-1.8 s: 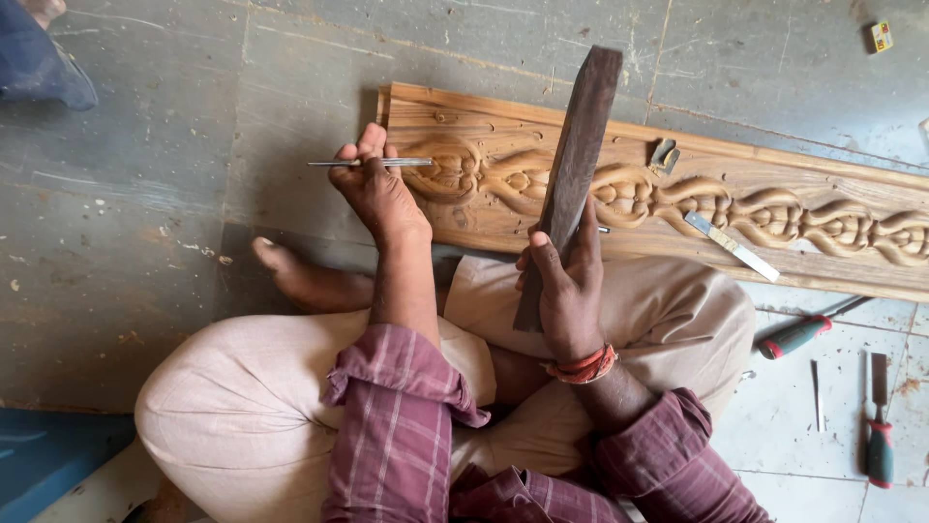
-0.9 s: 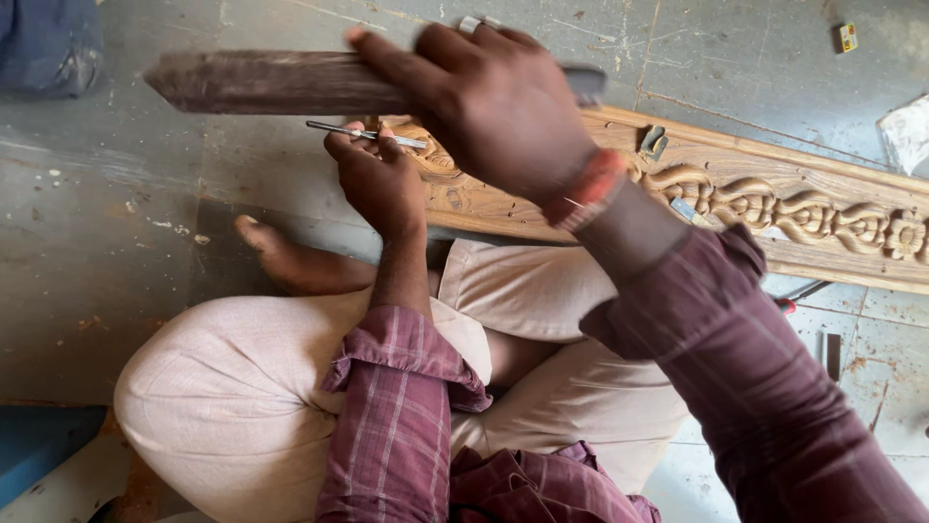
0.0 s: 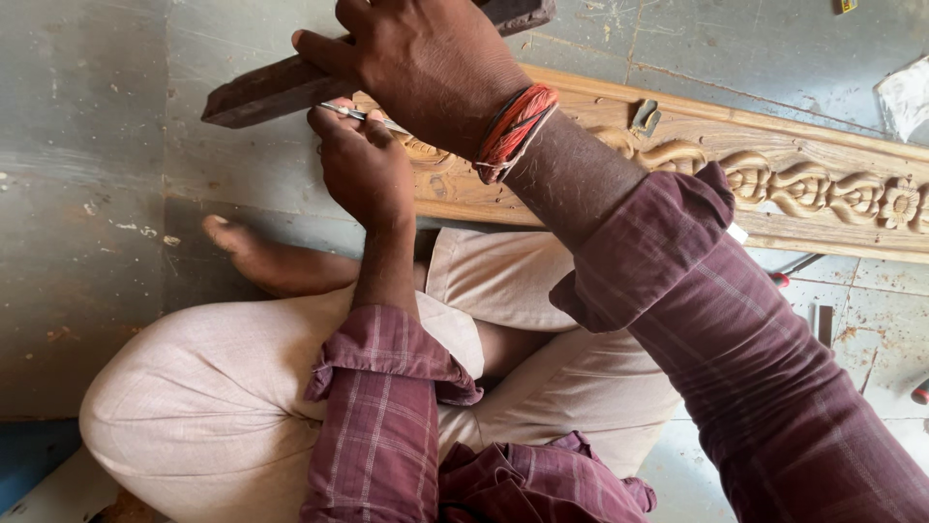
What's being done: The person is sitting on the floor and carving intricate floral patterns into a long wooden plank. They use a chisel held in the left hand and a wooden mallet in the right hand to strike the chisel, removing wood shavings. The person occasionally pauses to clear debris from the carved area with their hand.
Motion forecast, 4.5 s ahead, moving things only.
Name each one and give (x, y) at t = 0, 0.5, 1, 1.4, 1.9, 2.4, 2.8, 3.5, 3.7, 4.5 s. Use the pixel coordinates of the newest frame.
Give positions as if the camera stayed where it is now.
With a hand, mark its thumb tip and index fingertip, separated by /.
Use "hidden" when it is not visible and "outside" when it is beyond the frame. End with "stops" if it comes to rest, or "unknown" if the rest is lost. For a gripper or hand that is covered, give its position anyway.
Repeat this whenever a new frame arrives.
thin steel carving chisel: (363, 116) (345, 116) (371, 115) (371, 115) (337, 116) (297, 104) (453, 89) (460, 130) stops
dark wooden stick mallet: (377, 61) (383, 67) (388, 73) (377, 66) (433, 68) (582, 118) (560, 160) (578, 129) (582, 132) (568, 128)
left hand: (366, 113)/(340, 106) (361, 114)/(338, 108) (377, 116)/(350, 109) (380, 116)/(355, 114) (355, 99)/(327, 97) (278, 98)/(286, 86) (462, 95)/(474, 103) (511, 121)/(497, 146) stops

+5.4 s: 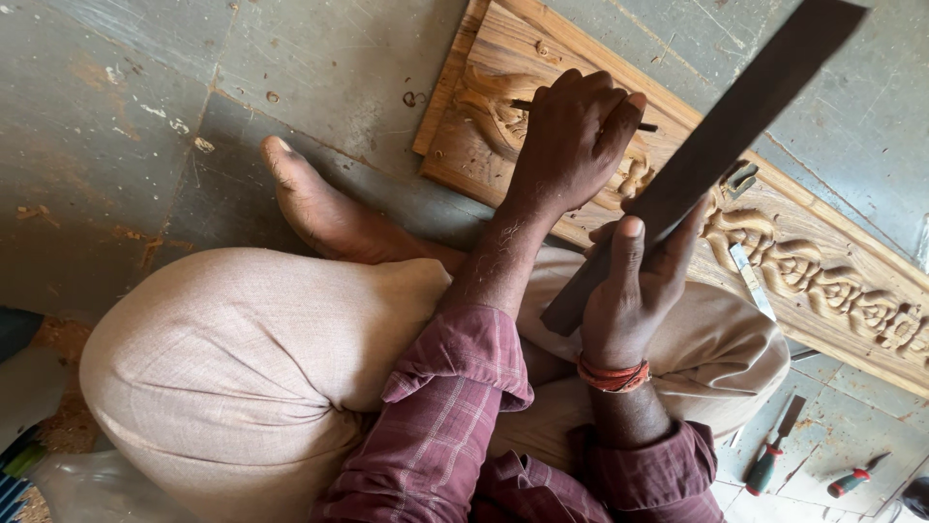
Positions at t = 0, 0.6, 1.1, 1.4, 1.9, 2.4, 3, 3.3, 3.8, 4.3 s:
thin steel carving chisel: (584, 116) (585, 93) (582, 91) (578, 82) (570, 86) (579, 84) (564, 91) (566, 93) (569, 108) (428, 47)
dark wooden stick mallet: (700, 163) (699, 155) (676, 154) (664, 154) (654, 149) (678, 154) (642, 151) (644, 154) (657, 167) (687, 195)
left hand: (640, 101)/(618, 125) (637, 63)/(619, 98) (633, 55)/(613, 95) (616, 42)/(600, 86) (622, 47)/(607, 81) (624, 54)/(610, 86) (619, 61)/(600, 94) (624, 72)/(604, 100) (613, 97)/(589, 122) (442, 51)/(441, 28)
right hand: (624, 225)/(695, 183) (644, 212)/(722, 159) (647, 209)/(718, 154) (635, 211)/(713, 157) (628, 206)/(703, 153) (625, 205)/(704, 152) (615, 204)/(688, 152) (622, 205)/(693, 155) (611, 211)/(693, 164) (672, 207)/(737, 164)

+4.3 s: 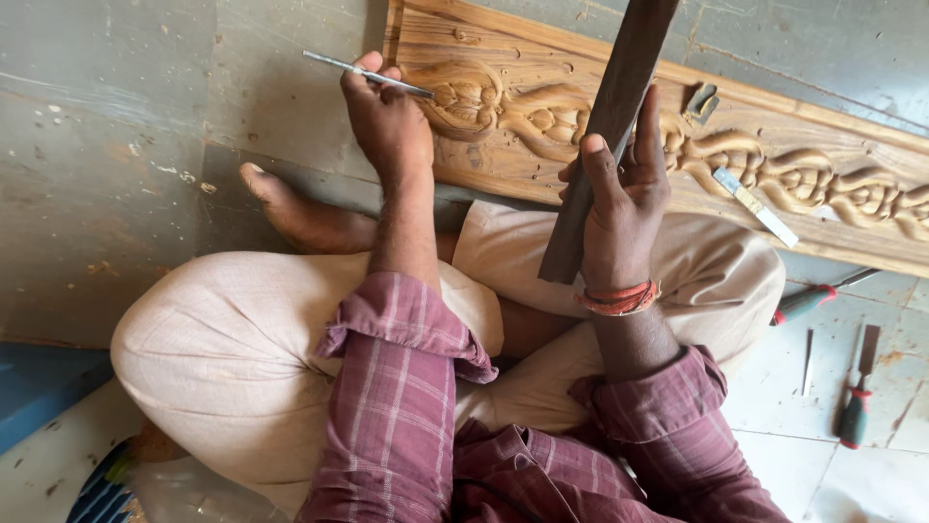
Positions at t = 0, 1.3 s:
thin steel carving chisel: (369, 74) (384, 87)
dark wooden stick mallet: (610, 128) (553, 143)
left hand: (379, 73)/(376, 56) (401, 80)/(381, 78)
right hand: (591, 142)/(654, 85) (515, 187)/(588, 98)

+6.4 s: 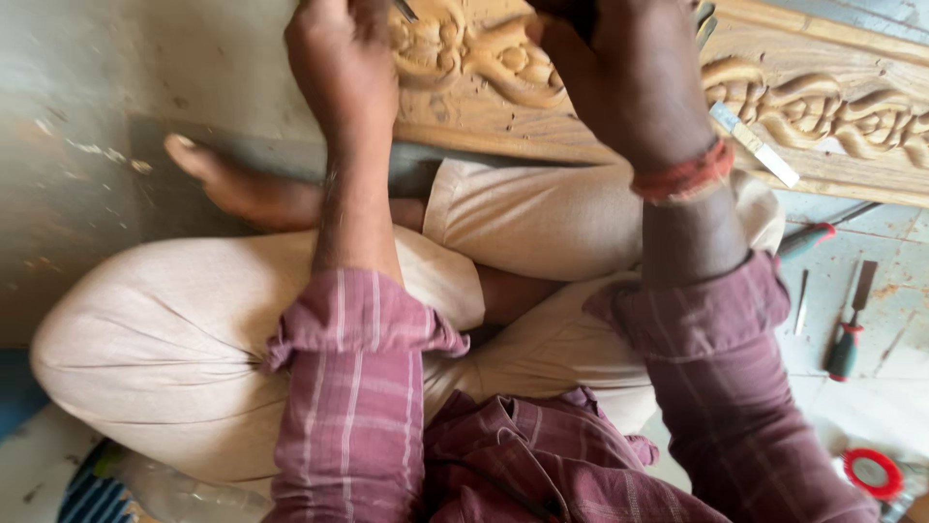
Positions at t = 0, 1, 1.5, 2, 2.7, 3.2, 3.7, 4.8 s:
thin steel carving chisel: (402, 7) outside (474, 10) outside outside outside outside outside
dark wooden stick mallet: (573, 12) (833, 151) (821, 112) (807, 98) (776, 72) (760, 85) (757, 88) (586, 71)
left hand: outside outside (458, 6)/(472, 6) outside outside outside outside outside
right hand: (532, 16)/(566, 10) (837, 133)/(837, 115) (793, 132)/(814, 80) (760, 130)/(796, 75) (753, 84)/(786, 31) (742, 101)/(778, 47) (739, 107)/(777, 49) (547, 157)/(643, 35)

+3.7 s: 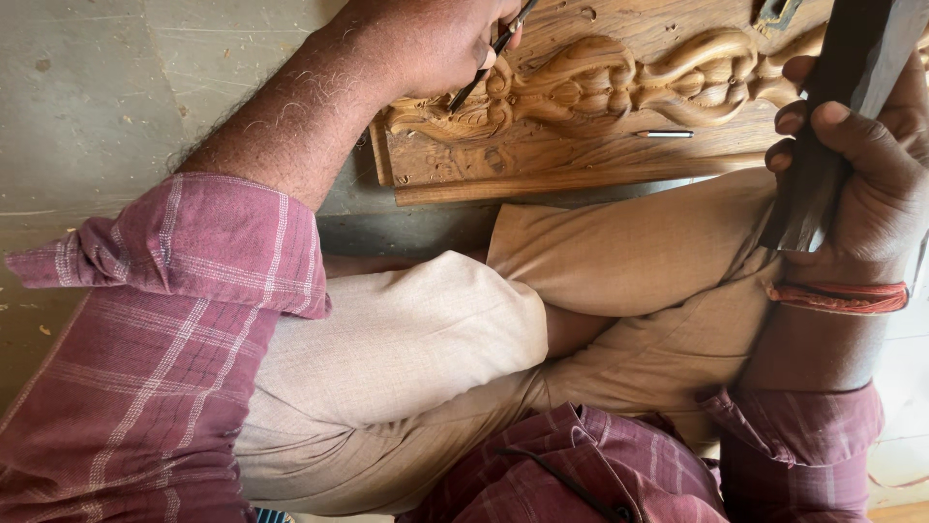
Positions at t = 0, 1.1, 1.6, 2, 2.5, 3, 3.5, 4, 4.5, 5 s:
thin steel carving chisel: (493, 51) (522, 59) (515, 81) (509, 84) (508, 87) (512, 95) (513, 92) (511, 96) (509, 98) (499, 99)
dark wooden stick mallet: (842, 99) (643, 129) (608, 114) (611, 107) (630, 99) (598, 111) (649, 93) (596, 115) (613, 106) (575, 117)
left hand: (495, 45)/(507, 33) (499, 72)/(527, 57) (563, 34)/(558, 65) (544, 40)/(551, 68) (548, 40)/(551, 68) (559, 52)/(557, 74) (561, 55)/(558, 74) (560, 60)/(559, 76) (546, 56)/(551, 84) (536, 53)/(545, 86)
right hand: (822, 124)/(860, 51) (614, 213)/(698, 88) (579, 237)/(653, 119) (576, 227)/(648, 117) (577, 213)/(647, 111) (567, 205)/(636, 118) (581, 196)/(661, 115) (568, 204)/(645, 120) (556, 210)/(626, 130) (554, 213)/(618, 129)

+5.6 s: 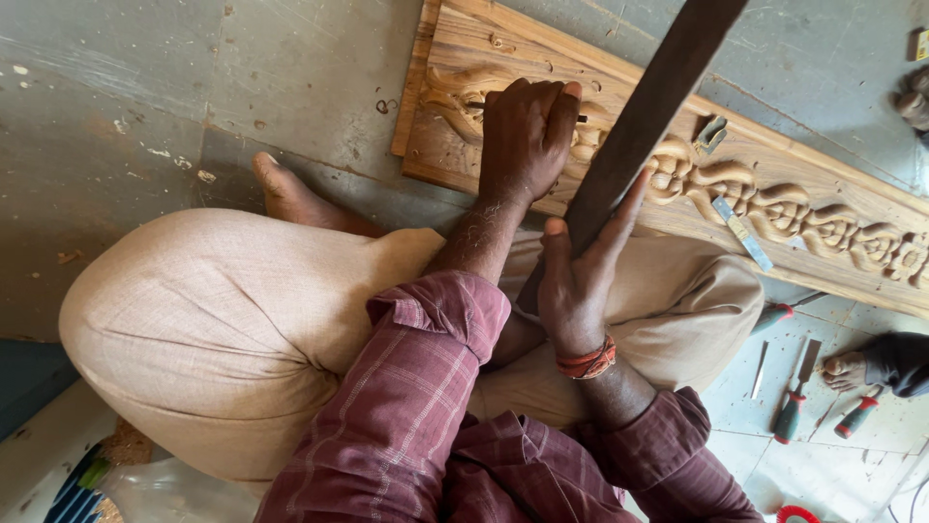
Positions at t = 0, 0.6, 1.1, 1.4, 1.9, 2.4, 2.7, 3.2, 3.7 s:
thin steel carving chisel: (527, 112) (526, 109) (524, 109) (522, 106) (523, 100) (521, 98) (455, 19) (414, 76) (414, 78)
dark wooden stick mallet: (629, 145) (628, 143) (598, 143) (604, 145) (604, 143) (603, 141) (667, 166) (679, 177) (659, 108)
left hand: (573, 86)/(562, 120) (570, 83)/(557, 122) (569, 76)/(557, 117) (565, 71)/(556, 108) (569, 68)/(558, 105) (555, 66)/(551, 92) (471, 33)/(463, 34) (440, 65)/(420, 68) (438, 82)/(408, 65)
right hand: (553, 227)/(639, 172) (554, 223)/(637, 168) (555, 221)/(632, 162) (556, 216)/(634, 155) (558, 215)/(631, 151) (566, 218)/(639, 155) (614, 215)/(691, 167) (618, 232)/(714, 168) (625, 186)/(674, 106)

